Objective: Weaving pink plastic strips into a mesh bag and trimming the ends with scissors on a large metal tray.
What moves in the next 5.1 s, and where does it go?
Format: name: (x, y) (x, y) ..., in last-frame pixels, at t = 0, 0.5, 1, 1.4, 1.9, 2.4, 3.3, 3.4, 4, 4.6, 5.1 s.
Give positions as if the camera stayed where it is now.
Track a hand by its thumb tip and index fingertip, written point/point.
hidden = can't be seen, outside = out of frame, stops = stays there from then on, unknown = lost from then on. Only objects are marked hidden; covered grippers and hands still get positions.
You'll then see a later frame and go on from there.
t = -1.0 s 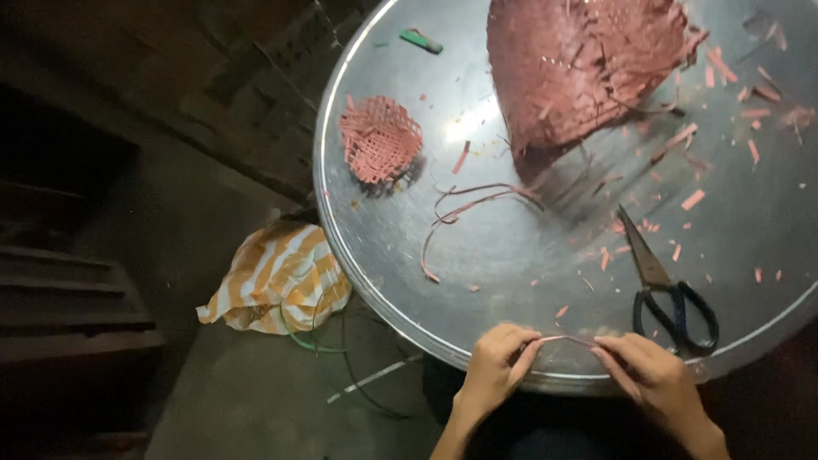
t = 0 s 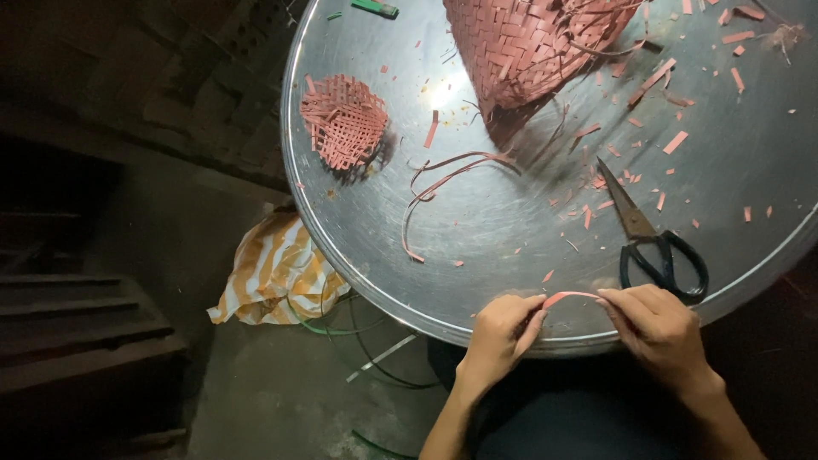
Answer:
short pink plastic strip: (571, 294) (574, 303) (589, 299) (585, 293) (590, 280) (589, 276) (572, 308) (566, 300) (578, 268) (586, 162) (602, 173)
left hand: (543, 314)/(546, 301) (551, 315)/(559, 302) (556, 318)/(580, 309) (561, 314)/(568, 297) (557, 304)/(563, 290) (552, 308)/(556, 299) (557, 320)/(562, 314) (544, 306)/(553, 300) (517, 294)/(517, 273) (494, 297)/(489, 278) (431, 195)/(424, 196)
right hand: (604, 304)/(600, 290) (601, 311)/(587, 298) (601, 306)/(595, 292) (607, 306)/(594, 289) (604, 288)/(599, 276) (606, 283)/(601, 277) (597, 325)/(575, 321) (594, 318)/(577, 312) (611, 295)/(604, 278) (612, 280)/(625, 238) (665, 311)/(680, 276)

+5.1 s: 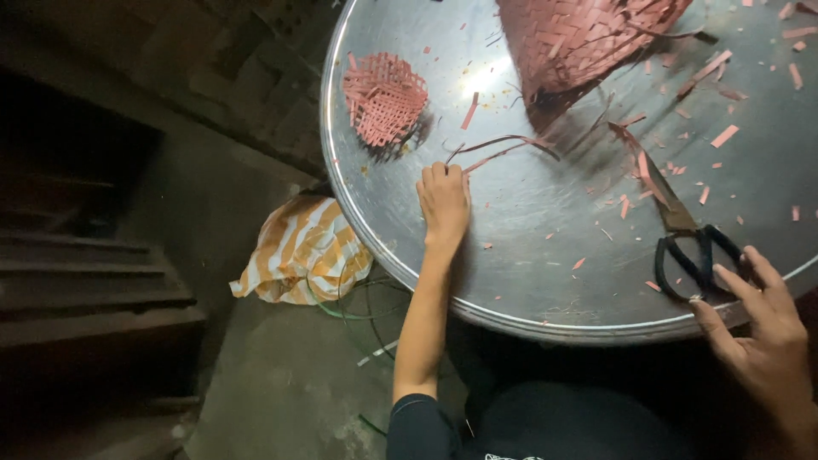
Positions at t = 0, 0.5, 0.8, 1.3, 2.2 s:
long curved pink plastic strip: (467, 171) (475, 160) (479, 163) (456, 166) (747, 306)
thin kinked pink plastic strip: (492, 142) (508, 156) (515, 145) (503, 143) (503, 143)
left hand: (465, 177)/(457, 178) (471, 181)/(469, 176) (469, 171)/(467, 164) (461, 188)/(452, 159) (668, 357)/(674, 289)
right hand: (702, 306)/(722, 269) (664, 304)/(675, 269) (662, 311)/(671, 276) (654, 312)/(659, 277) (786, 281)/(757, 254)

